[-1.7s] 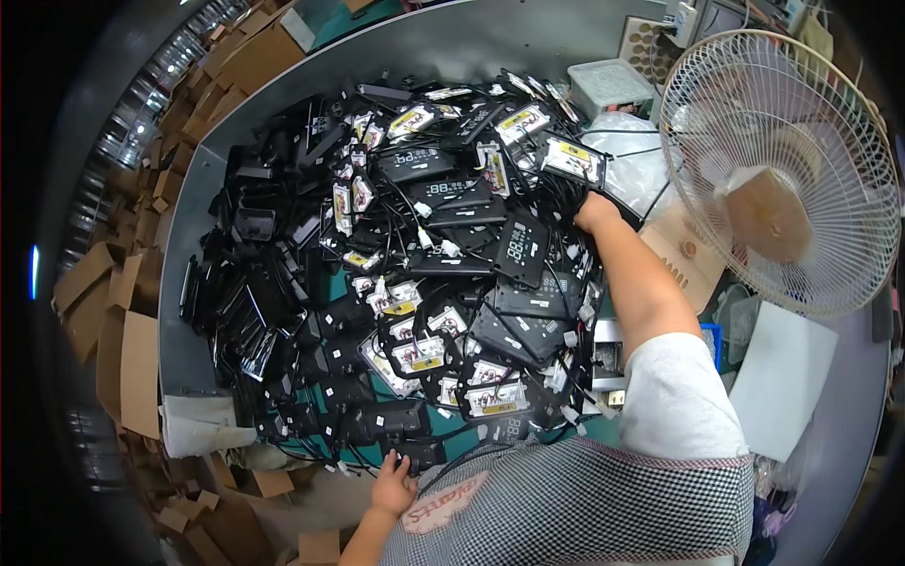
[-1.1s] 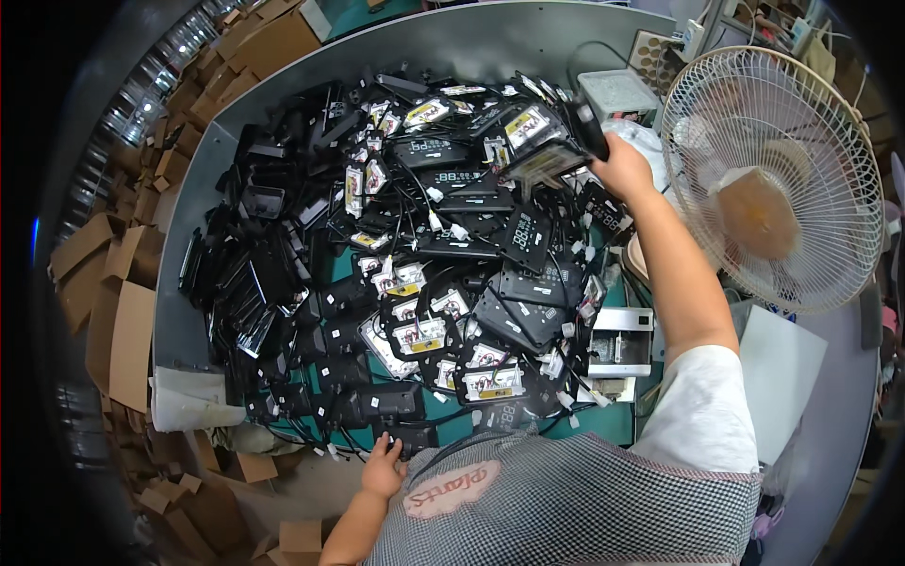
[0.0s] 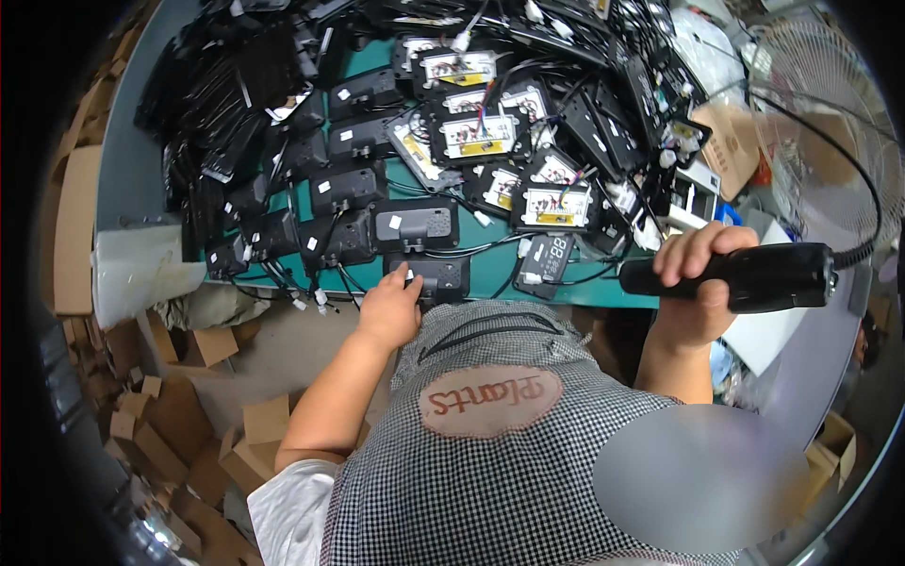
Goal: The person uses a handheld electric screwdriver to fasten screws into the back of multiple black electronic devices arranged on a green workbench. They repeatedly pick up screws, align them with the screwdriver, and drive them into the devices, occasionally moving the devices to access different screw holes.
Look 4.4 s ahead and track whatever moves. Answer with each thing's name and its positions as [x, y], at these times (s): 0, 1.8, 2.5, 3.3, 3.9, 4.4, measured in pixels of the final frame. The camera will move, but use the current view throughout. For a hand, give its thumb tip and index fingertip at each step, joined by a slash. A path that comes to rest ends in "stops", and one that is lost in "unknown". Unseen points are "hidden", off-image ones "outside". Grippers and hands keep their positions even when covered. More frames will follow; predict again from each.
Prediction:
black electric screwdriver: [728, 276] [780, 405] [794, 377] [777, 369] [778, 360] [783, 361]
left hand: [417, 309]/[417, 279] [619, 180]/[630, 174] [763, 252]/[769, 248] [775, 200]/[775, 182] [781, 174]/[778, 177] [789, 181]/[790, 186]
right hand: [715, 297]/[723, 238] [782, 413]/[784, 390] [788, 373]/[791, 362] [770, 360]/[775, 353] [771, 353]/[776, 346] [780, 357]/[779, 350]

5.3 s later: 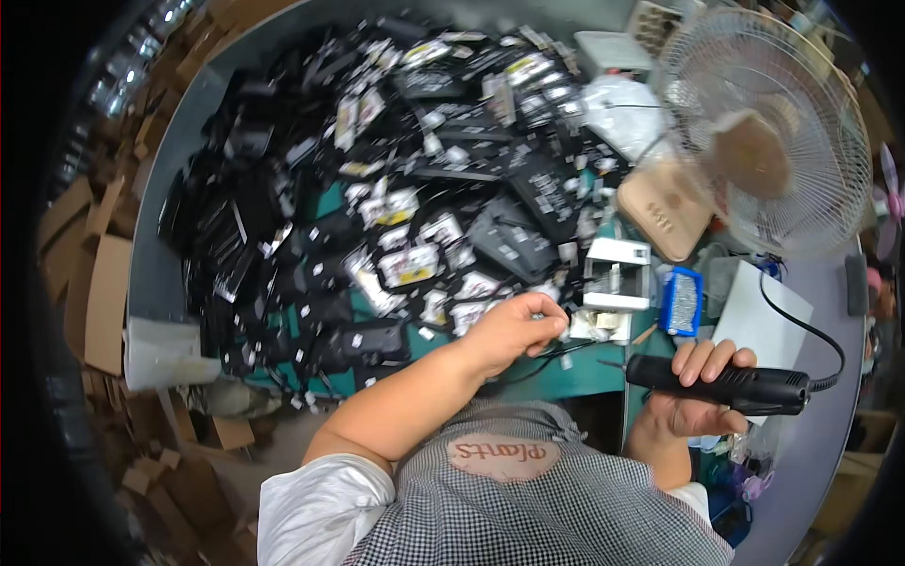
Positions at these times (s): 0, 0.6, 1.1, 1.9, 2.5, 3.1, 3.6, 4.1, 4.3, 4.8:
black electric screwdriver: [718, 383] [394, 338] [420, 341] [431, 359] [433, 376] [450, 379] [419, 370] [396, 386] [424, 362] [400, 376]
left hand: [562, 326]/[563, 325] [364, 367]/[377, 371] [381, 374]/[393, 382] [363, 388]/[372, 379] [391, 420]/[392, 392] [394, 385]/[403, 368] [397, 384]/[406, 366] [393, 388]/[405, 366] [397, 383]/[403, 366] [361, 361]/[395, 365]
right hand: [738, 436]/[740, 353] [432, 377]/[391, 300] [458, 362]/[412, 304] [439, 395]/[427, 330] [435, 418]/[433, 353] [456, 422]/[449, 352] [417, 414]/[420, 350] [388, 420]/[391, 369] [429, 391]/[427, 340] [404, 409]/[394, 353]

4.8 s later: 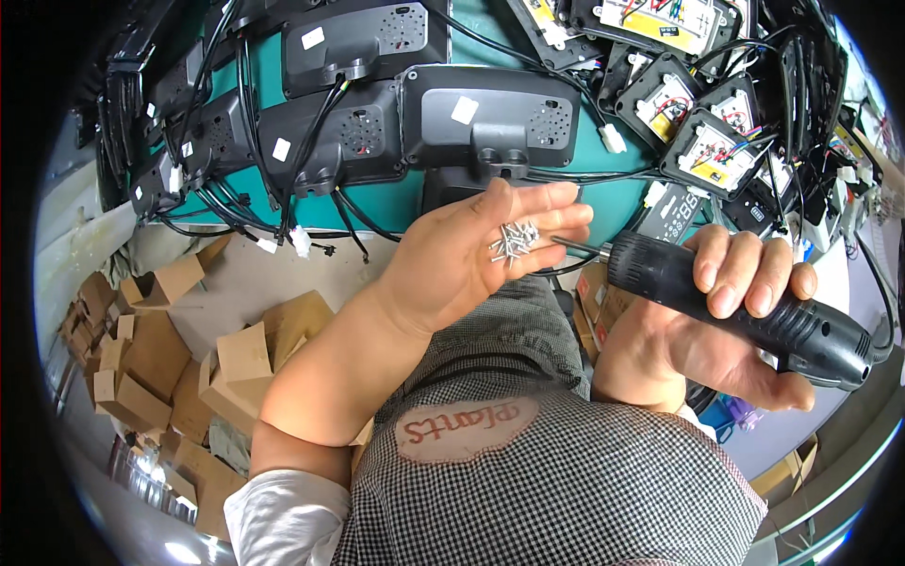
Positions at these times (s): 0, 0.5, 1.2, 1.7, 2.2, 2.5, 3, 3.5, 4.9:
black electric screwdriver: [738, 304] [734, 308] [712, 347] [649, 327] [646, 339] [713, 318] [690, 309] [700, 287] [750, 186]
handful of small silver screws: [515, 241] hidden hidden hidden hidden [470, 241] [467, 267] hidden hidden
left hand: [496, 172]/[566, 192] [546, 251]/[558, 245] [524, 220]/[530, 210] [509, 213]/[512, 202] [505, 205]/[508, 197] [446, 176]/[520, 199] [443, 208]/[527, 220] [496, 247]/[515, 242] [531, 100]/[556, 82]
right hand: [794, 426]/[809, 285] [785, 419]/[794, 282] [743, 447]/[766, 324] [628, 417]/[676, 319] [619, 406]/[654, 309] [763, 430]/[780, 288] [760, 435]/[761, 266] [783, 405]/[779, 227] [799, 316]/[797, 149]

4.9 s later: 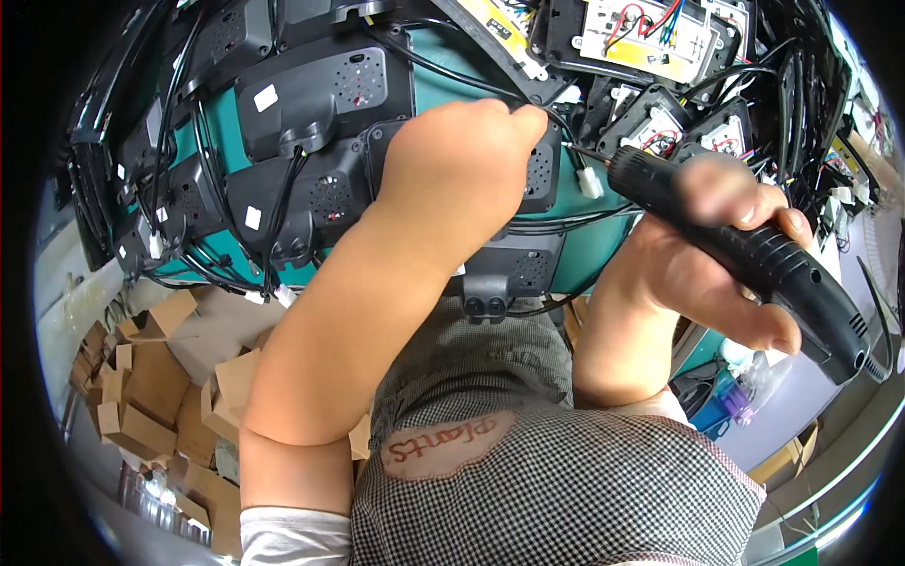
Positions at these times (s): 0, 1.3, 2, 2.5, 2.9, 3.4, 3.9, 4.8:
black electric screwdriver: [738, 255] [705, 212] [779, 309] [774, 316] [778, 315] [720, 327] [657, 317] [703, 343]
handful of small silver screws: hidden hidden [492, 255] hidden hidden hidden hidden [428, 269]
left hand: [504, 145]/[530, 122] [502, 162]/[518, 128] [423, 163]/[551, 168] [506, 227]/[545, 212] [538, 258]/[546, 257] [477, 195]/[478, 165] [476, 192]/[478, 162] [362, 206]/[476, 189]
right hand: [776, 382]/[796, 221] [710, 329]/[723, 142] [833, 441]/[870, 295] [821, 438]/[861, 287] [831, 432]/[854, 298] [726, 433]/[764, 290] [638, 417]/[680, 285] [782, 489]/[824, 331]

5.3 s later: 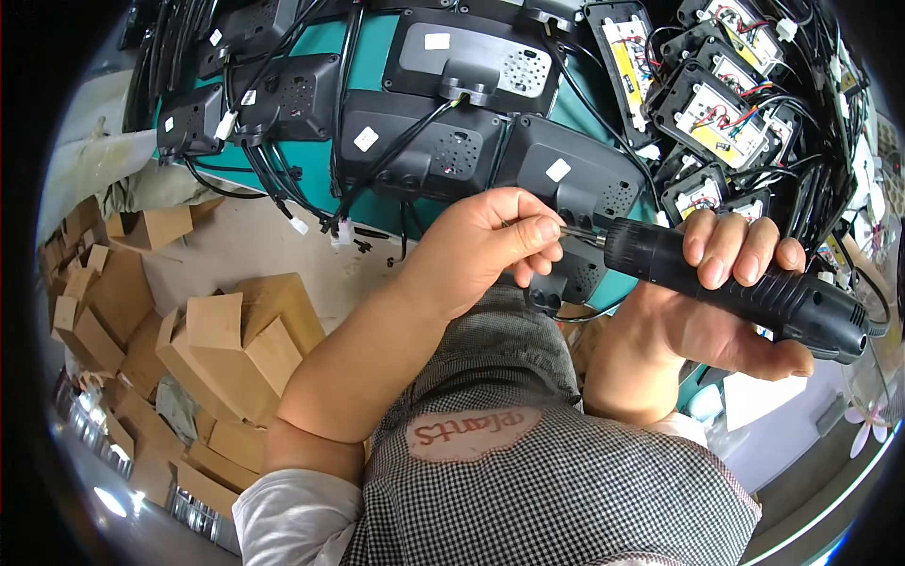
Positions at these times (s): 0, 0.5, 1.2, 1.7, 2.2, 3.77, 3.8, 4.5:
black electric screwdriver: [735, 286] [726, 251] [612, 199] [604, 190] [742, 249] [710, 288] [704, 292] [622, 272]
black device housing with cable: [571, 173] [571, 173] [543, 159] [539, 169] [572, 178] [566, 177] stops
left hand: [548, 221]/[560, 232] [523, 187]/[536, 163] [531, 224]/[549, 169] [528, 226]/[542, 175] [552, 199]/[553, 156] [528, 218]/[539, 207] [519, 204]/[530, 186] [499, 184]/[539, 153]
right hand: [794, 394]/[794, 261] [790, 393]/[794, 224] [612, 354]/[646, 136] [602, 321]/[621, 126] [786, 419]/[807, 221] [773, 406]/[769, 261] [759, 415]/[762, 264] [634, 389]/[655, 220]

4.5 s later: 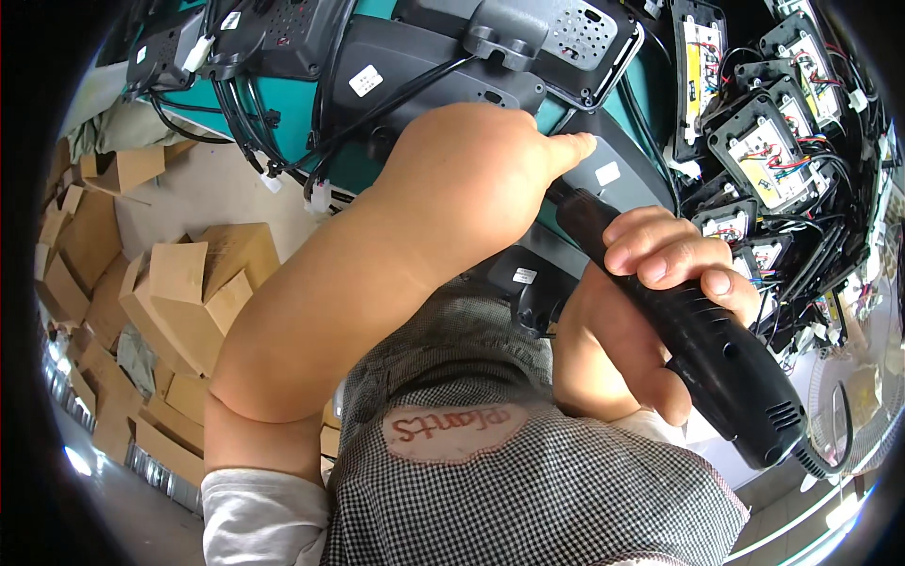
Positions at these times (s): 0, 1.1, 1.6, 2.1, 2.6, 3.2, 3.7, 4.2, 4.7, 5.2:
black electric screwdriver: [682, 325] [772, 347] [752, 380] [729, 397] [735, 378] [742, 373] [743, 373] [744, 371] [685, 341] [638, 362]
black device housing with cable: [530, 280] [530, 280] [565, 251] [569, 253] [569, 253] [569, 253] [569, 253] [569, 253] [558, 252] [548, 249]
left hand: [528, 170]/[582, 143] [485, 275]/[499, 216] [514, 279]/[547, 232] [474, 224]/[564, 234] [536, 278]/[565, 268] [538, 272]/[547, 275] [564, 274]/[570, 302] [573, 278]/[573, 284] [518, 273]/[547, 226] [517, 289]/[554, 242]
right hand: [661, 451]/[738, 280] [784, 453]/[825, 332] [763, 478]/[806, 363] [755, 504]/[797, 394] [761, 476]/[796, 366] [772, 473]/[805, 365] [774, 475]/[808, 367] [775, 479]/[813, 369] [671, 463]/[739, 308] [594, 430]/[652, 312]

